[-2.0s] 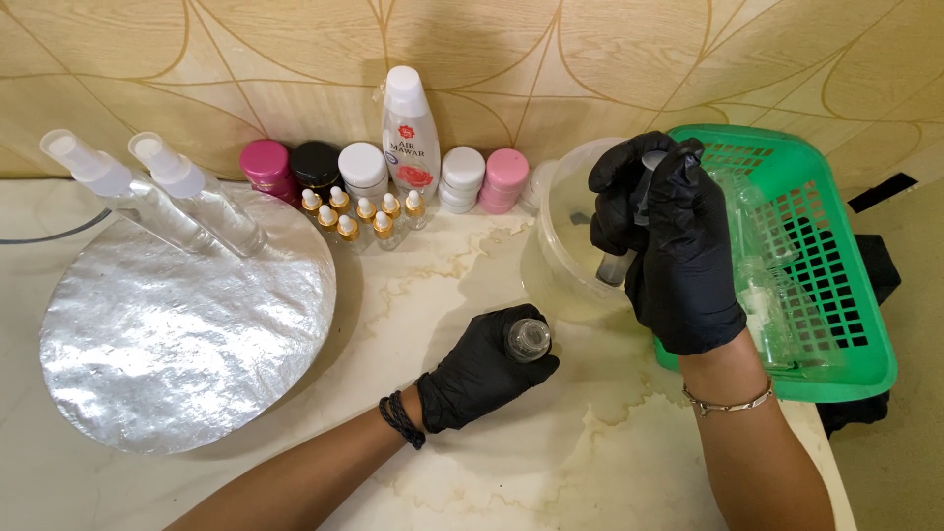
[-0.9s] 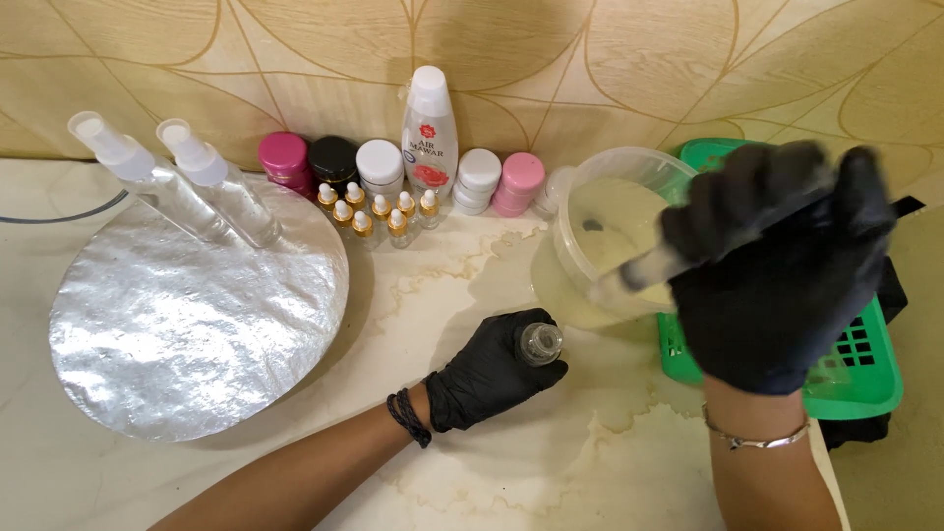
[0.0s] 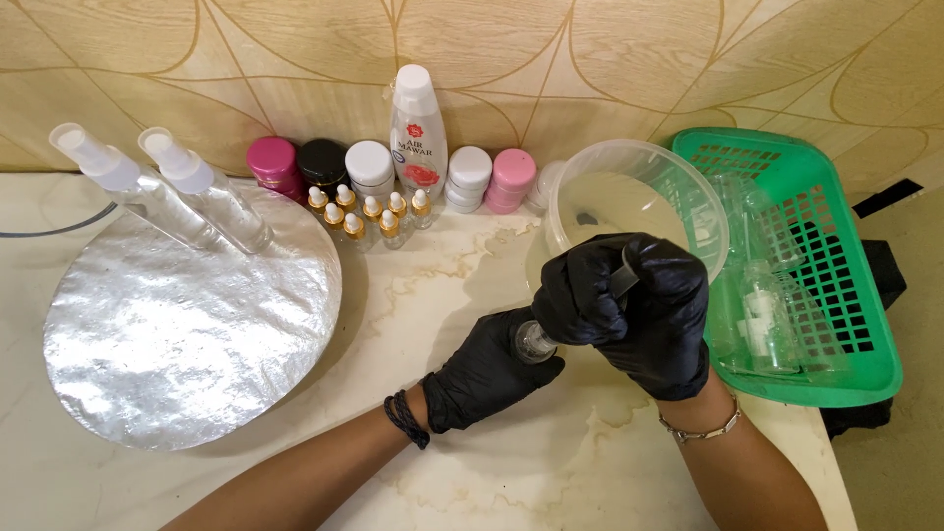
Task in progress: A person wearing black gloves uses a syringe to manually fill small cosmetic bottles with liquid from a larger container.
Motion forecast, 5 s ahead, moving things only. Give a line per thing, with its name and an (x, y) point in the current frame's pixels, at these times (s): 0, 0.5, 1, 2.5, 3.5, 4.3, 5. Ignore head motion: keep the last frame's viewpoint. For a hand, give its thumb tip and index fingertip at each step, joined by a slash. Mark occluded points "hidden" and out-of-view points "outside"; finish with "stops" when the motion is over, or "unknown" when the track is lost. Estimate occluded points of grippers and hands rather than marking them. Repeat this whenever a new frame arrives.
clear plastic syringe: (605, 294) (604, 295) (610, 290) (691, 218) (645, 215) (649, 236) (648, 232)
small clear open bottle: (534, 342) (533, 342) (535, 341) (579, 241) (536, 320) stops
left hand: (567, 366)/(547, 327) (555, 358)/(536, 354) (568, 364)/(552, 342) (605, 282)/(567, 256) (569, 331)/(543, 333) stops
right hand: (631, 229)/(606, 313) (602, 235)/(598, 304) (627, 231)/(632, 297) (755, 139)/(700, 153) (651, 190)/(611, 158) (649, 185)/(599, 199) (610, 185)/(595, 166)

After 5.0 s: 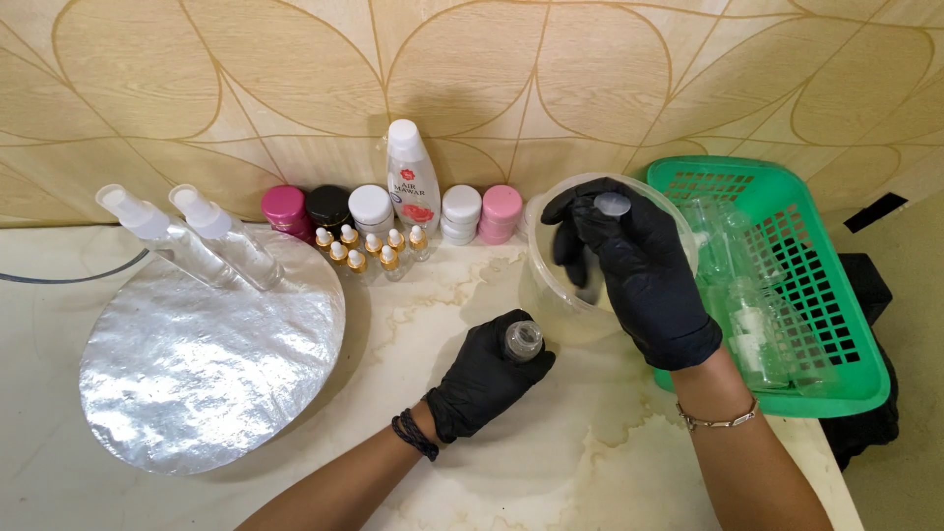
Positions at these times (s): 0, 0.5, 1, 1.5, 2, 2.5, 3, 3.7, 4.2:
clear plastic syringe: (599, 251) (581, 255) (618, 259) (662, 272) (566, 302) (570, 300) (596, 270) (596, 263) (585, 241)
left hand: (547, 348)/(527, 353) (546, 349)/(527, 354) (545, 350)/(528, 353) (550, 351)/(526, 350) (549, 361)/(544, 337) (547, 355)/(536, 347) (553, 356)/(530, 348) stops
right hand: (562, 211)/(548, 196) (573, 199)/(554, 214) (639, 172)/(594, 212) (766, 219)/(698, 284) (613, 242)/(559, 319) (606, 239)/(561, 309) (654, 218)/(602, 286) (595, 207)/(579, 215) (582, 211)/(569, 200)

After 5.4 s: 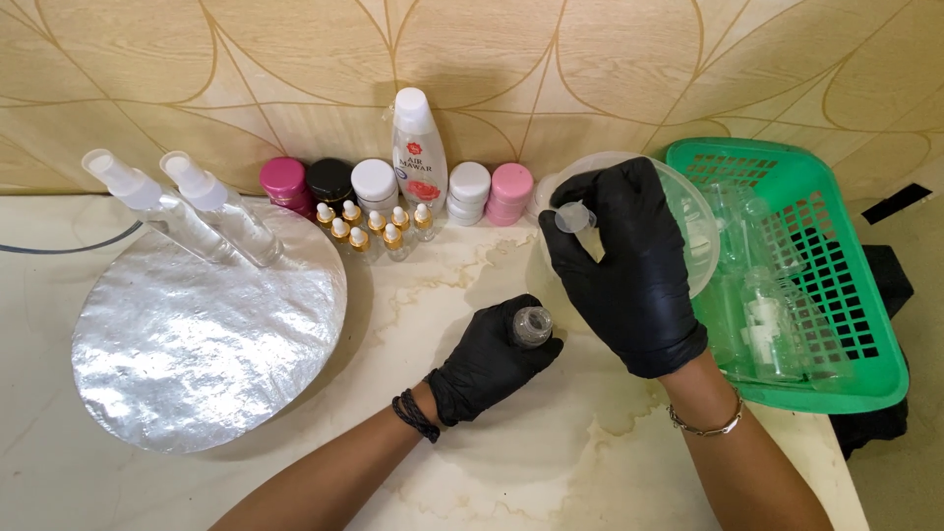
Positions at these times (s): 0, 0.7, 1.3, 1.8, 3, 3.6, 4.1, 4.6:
clear plastic syringe: (575, 224) (582, 220) (577, 226) hidden (617, 257) stops
right hand: (541, 202)/(575, 202) (572, 202)/(571, 210) (572, 199)/(573, 211) unknown

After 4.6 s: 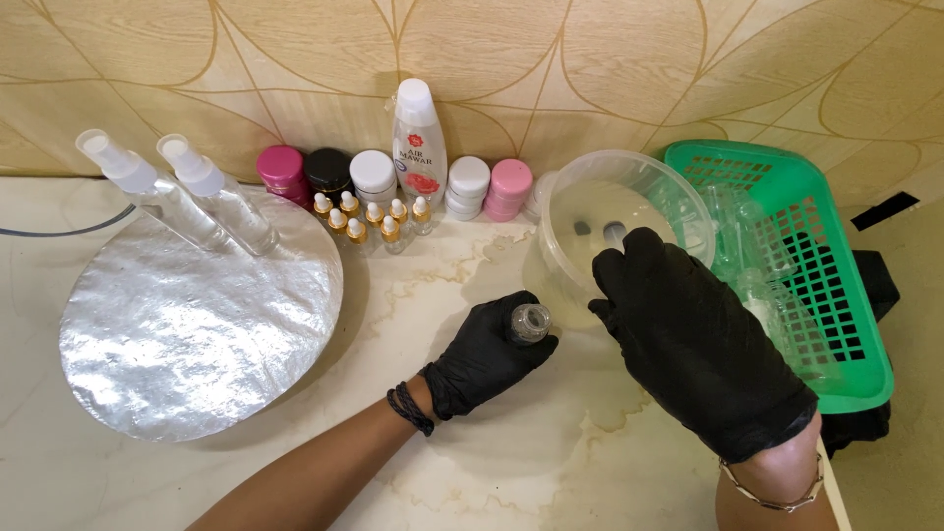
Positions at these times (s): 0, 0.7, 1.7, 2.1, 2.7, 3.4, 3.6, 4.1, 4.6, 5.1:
clear plastic syringe: (617, 246) (624, 248) (635, 283) (638, 289) (613, 274) (637, 278) (640, 279) (626, 256) (640, 246) (645, 247)
right hand: (602, 312)/(601, 257) (631, 295)/(632, 293) (641, 309)/(621, 269) (647, 312)/(641, 275) (643, 303)/(647, 284) (645, 316)/(674, 281) (635, 302)/(664, 274) (625, 311)/(660, 303) (631, 324)/(668, 325) (642, 333)/(657, 342)

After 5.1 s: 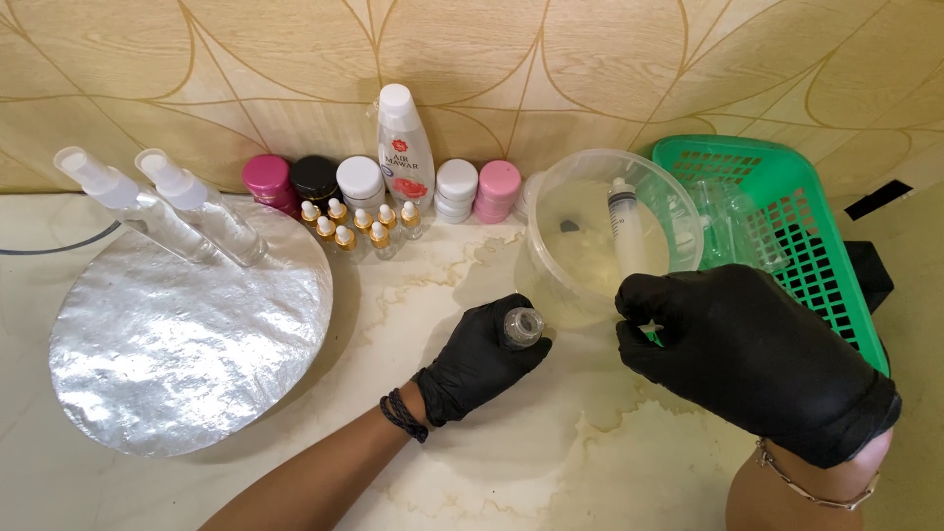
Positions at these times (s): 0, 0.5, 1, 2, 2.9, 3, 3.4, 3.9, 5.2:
clear plastic syringe: (631, 245) (637, 252) (624, 257) (650, 224) (622, 271) (626, 252) (604, 245) (611, 254) (620, 254)
right hand: (631, 331)/(646, 341) (649, 341)/(685, 351) (629, 337)/(657, 321) (681, 205)/(685, 185) (626, 295)/(616, 286) (624, 291)/(625, 302) (616, 299)/(641, 317) (628, 309)/(641, 283) (600, 225)/(602, 210)

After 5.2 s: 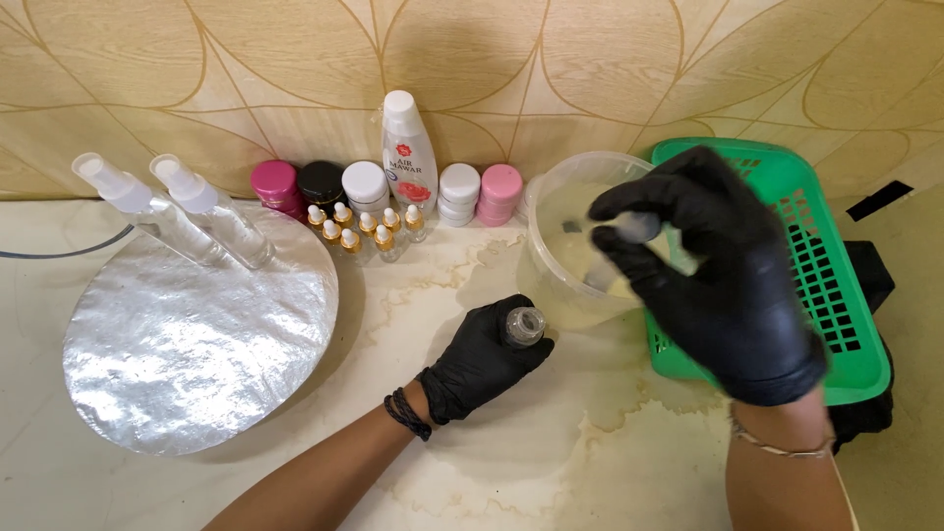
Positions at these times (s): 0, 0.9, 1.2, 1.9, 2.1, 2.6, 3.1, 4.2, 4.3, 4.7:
clear plastic syringe: (618, 252) (603, 263) (590, 246) (564, 252) (572, 259) (588, 228) (619, 219) (641, 227) (655, 226) (602, 273)
right hand: (598, 225)/(600, 210) (597, 212)/(581, 185) (583, 202)/(579, 170) (552, 206)/(532, 225) (567, 198)/(549, 223) (588, 178)/(555, 206) (627, 172)/(597, 216) (709, 144)/(683, 218) (738, 140)/(699, 223) (676, 197)/(641, 277)

